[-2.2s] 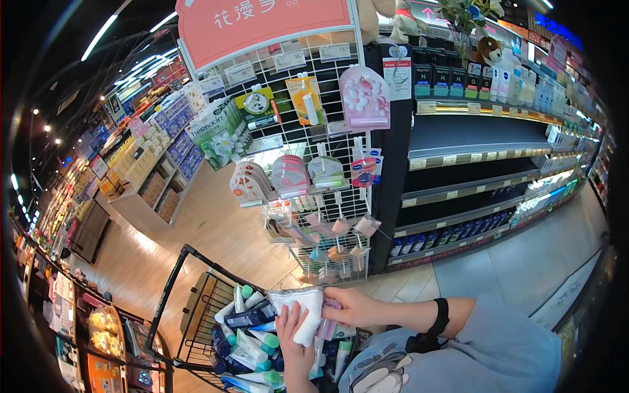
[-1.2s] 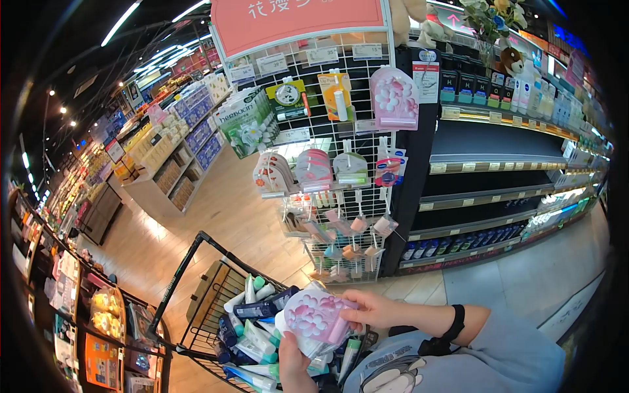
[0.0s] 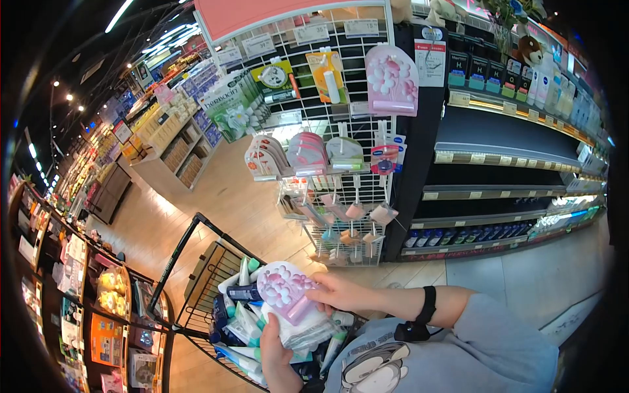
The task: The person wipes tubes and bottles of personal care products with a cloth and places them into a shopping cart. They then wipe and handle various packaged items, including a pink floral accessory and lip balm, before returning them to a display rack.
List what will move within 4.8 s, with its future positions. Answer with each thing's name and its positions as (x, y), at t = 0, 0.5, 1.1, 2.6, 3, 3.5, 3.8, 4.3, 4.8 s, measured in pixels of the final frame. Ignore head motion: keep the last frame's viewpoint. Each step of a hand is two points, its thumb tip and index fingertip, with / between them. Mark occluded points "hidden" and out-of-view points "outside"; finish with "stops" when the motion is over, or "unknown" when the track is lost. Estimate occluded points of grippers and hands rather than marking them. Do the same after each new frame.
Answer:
white cloth: (301, 329) (242, 344) (239, 357) (259, 294) (269, 288) (287, 275) (285, 278) (282, 284) (279, 288)
pink floral lip balm pack: (287, 290) (298, 291) (264, 331) stops
left hand: (267, 313)/(285, 305) (226, 354)/(230, 344) (222, 364)/(228, 355) (239, 300)/(244, 290) (252, 293)/(251, 285) (271, 281)/(267, 274) (271, 284)/(266, 275) (266, 290)/(265, 280) (263, 295)/(261, 286)
right hand: (308, 293)/(307, 291) (307, 285)/(312, 295) (275, 329)/(275, 314) (404, 144)/(421, 127) (397, 137)/(410, 123) (401, 108)/(420, 92) (405, 89)/(418, 81) (414, 80)/(411, 80) (420, 80)/(415, 79)

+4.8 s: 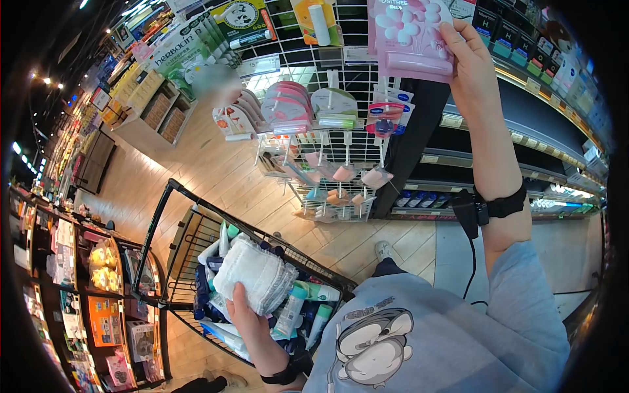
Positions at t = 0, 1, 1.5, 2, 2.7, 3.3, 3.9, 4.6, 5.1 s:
white cloth: (255, 274) (291, 273) (269, 308) (260, 300) (218, 313) (216, 314) (251, 326) (250, 316) (224, 321)
pink floral lip balm pack: (414, 34) (313, 218) (281, 273) (288, 316) (249, 326) (243, 320) (261, 318) (283, 315) (271, 303)
left hand: (237, 285)/(236, 271) (290, 300)/(298, 278) (266, 324)/(266, 308) (268, 324)/(262, 300) (222, 333)/(224, 314) (225, 326)/(226, 312) (261, 339)/(245, 326) (252, 332)/(246, 316) (213, 334)/(212, 321)
right hand: (448, 28)/(441, 25) (296, 254)/(282, 250) (290, 265)/(279, 261) (271, 304)/(251, 292) (257, 316)/(234, 308) (265, 340)/(236, 314) (244, 303)/(238, 317) (270, 297)/(256, 323) (269, 285)/(246, 308)

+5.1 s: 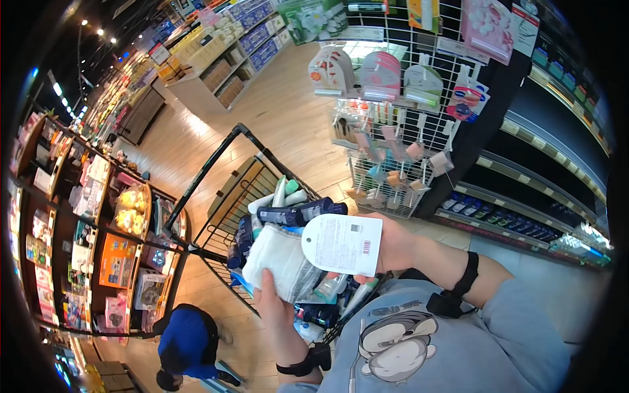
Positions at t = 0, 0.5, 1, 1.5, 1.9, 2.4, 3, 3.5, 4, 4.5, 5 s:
white cloth: (278, 261) (281, 266) (263, 262) (289, 274) (255, 308) (269, 296) (305, 277) (334, 273) (340, 269) (352, 265) (376, 271)
pink floral lip balm pack: (342, 245) (320, 255) (319, 247) (292, 243) (291, 263) stops
pink brush in clear box: (394, 143) (394, 143) (394, 143) (394, 143) (394, 143) (394, 143) (372, 151) (369, 156) (367, 163) (381, 196) (393, 207)
left hand: (262, 273)/(261, 260) (296, 267)/(294, 250) (271, 271)/(264, 262) (288, 292)/(282, 279) (252, 315)/(247, 306) (264, 302)/(261, 294) (298, 282)/(286, 275) (329, 281)/(322, 272) (333, 275)/(324, 266) (334, 269)/(337, 258) (360, 243)/(354, 225)
right hand: (354, 217)/(321, 240) (339, 285)/(322, 228) (337, 247)/(337, 244) (309, 244)/(310, 240) (309, 282)/(301, 270) (342, 222)/(342, 219) (384, 159)/(385, 162) (381, 161)/(381, 164) (379, 174)/(380, 177) (400, 192)/(400, 190) (419, 191)/(416, 188)

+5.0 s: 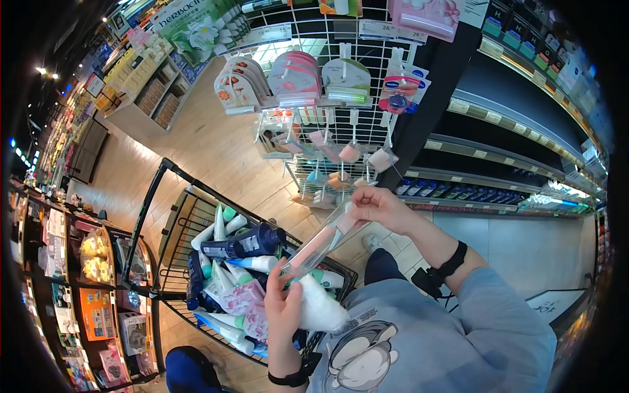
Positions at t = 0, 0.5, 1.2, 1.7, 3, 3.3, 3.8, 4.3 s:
white cloth: (320, 307) (313, 328) (303, 343) (291, 343) (302, 349) (300, 351) (304, 349) (302, 346)
pink brush in clear box: (321, 242) (311, 266) (302, 279) (300, 277) (310, 277) (309, 279) (314, 275) (313, 274)
left hand: (296, 281)/(287, 262) (281, 293)/(292, 275) (277, 310)/(283, 282) (271, 302)/(275, 276) (294, 312)/(308, 297) (291, 312)/(307, 306) (294, 313)/(309, 294) (291, 309)/(304, 288)
right hand: (354, 211)/(350, 206) (355, 243)/(330, 219) (348, 259)/(321, 226) (344, 262)/(320, 223) (332, 224)/(320, 221) (339, 218)/(319, 220) (343, 217)/(324, 217) (343, 222)/(328, 221)

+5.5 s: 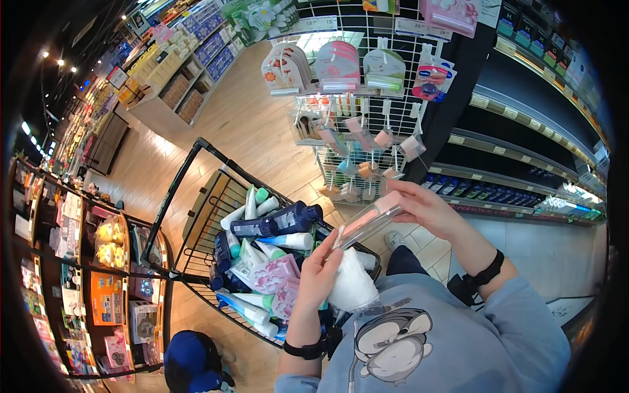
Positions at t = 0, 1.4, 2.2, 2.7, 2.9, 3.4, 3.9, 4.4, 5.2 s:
white cloth: (352, 282) (351, 252) (293, 166) (307, 194) (284, 203) (327, 208) (301, 242) (247, 230) (307, 184)
pink brush in clear box: (370, 219) (353, 210) (323, 176) (338, 188) (342, 186) (360, 198) (306, 211) (316, 207) (335, 160)
left hand: (340, 253)/(333, 234) (326, 228)/(317, 213) (301, 185)/(290, 165) (310, 212)/(306, 191) (282, 212)/(279, 208) (343, 232)/(336, 208) (273, 243)/(291, 227) (230, 240)/(240, 223) (302, 189)/(298, 181)
right hand: (401, 200)/(390, 184) (383, 205)/(377, 206) (335, 183)/(318, 174) (352, 189)/(342, 186) (367, 179)/(356, 179) (356, 194)/(340, 189) (343, 230)/(320, 203) (357, 208)/(345, 199) (346, 164)/(345, 164)

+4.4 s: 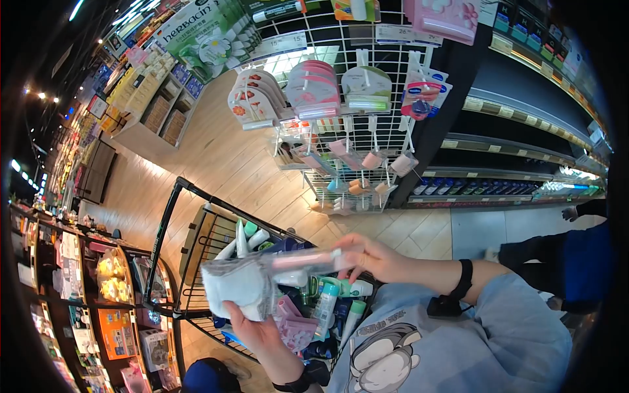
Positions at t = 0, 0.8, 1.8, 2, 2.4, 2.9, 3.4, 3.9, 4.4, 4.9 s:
white cloth: (239, 287) (293, 229) (294, 232) (297, 235) (319, 247) (323, 266) (356, 253) (362, 257) (391, 246) (440, 176)
pink brush in clear box: (305, 261) (323, 183) hidden hidden hidden hidden hidden hidden hidden hidden
pink Vaseline lip balm pack: (423, 98) (423, 98) (423, 98) (423, 98) (423, 98) (420, 103) (421, 105) (429, 115) stops
left hand: (224, 301)/(230, 280) (289, 237)/(284, 227) (286, 241)/(279, 235) (288, 241)/(280, 235) (310, 252)/(302, 242) (318, 273)/(304, 263) (351, 261)/(335, 254) (356, 268)/(338, 256) (370, 239)/(360, 223) (431, 128)/(413, 131)
right hand: (348, 259)/(335, 248) (335, 185)/(334, 185) (334, 193)/(338, 193) (339, 193)/(339, 199) (436, 132)/(437, 126) (440, 103)/(441, 103) (435, 102)/(433, 93) (442, 100)/(432, 97) (441, 102)/(430, 98) (448, 96)/(436, 100)

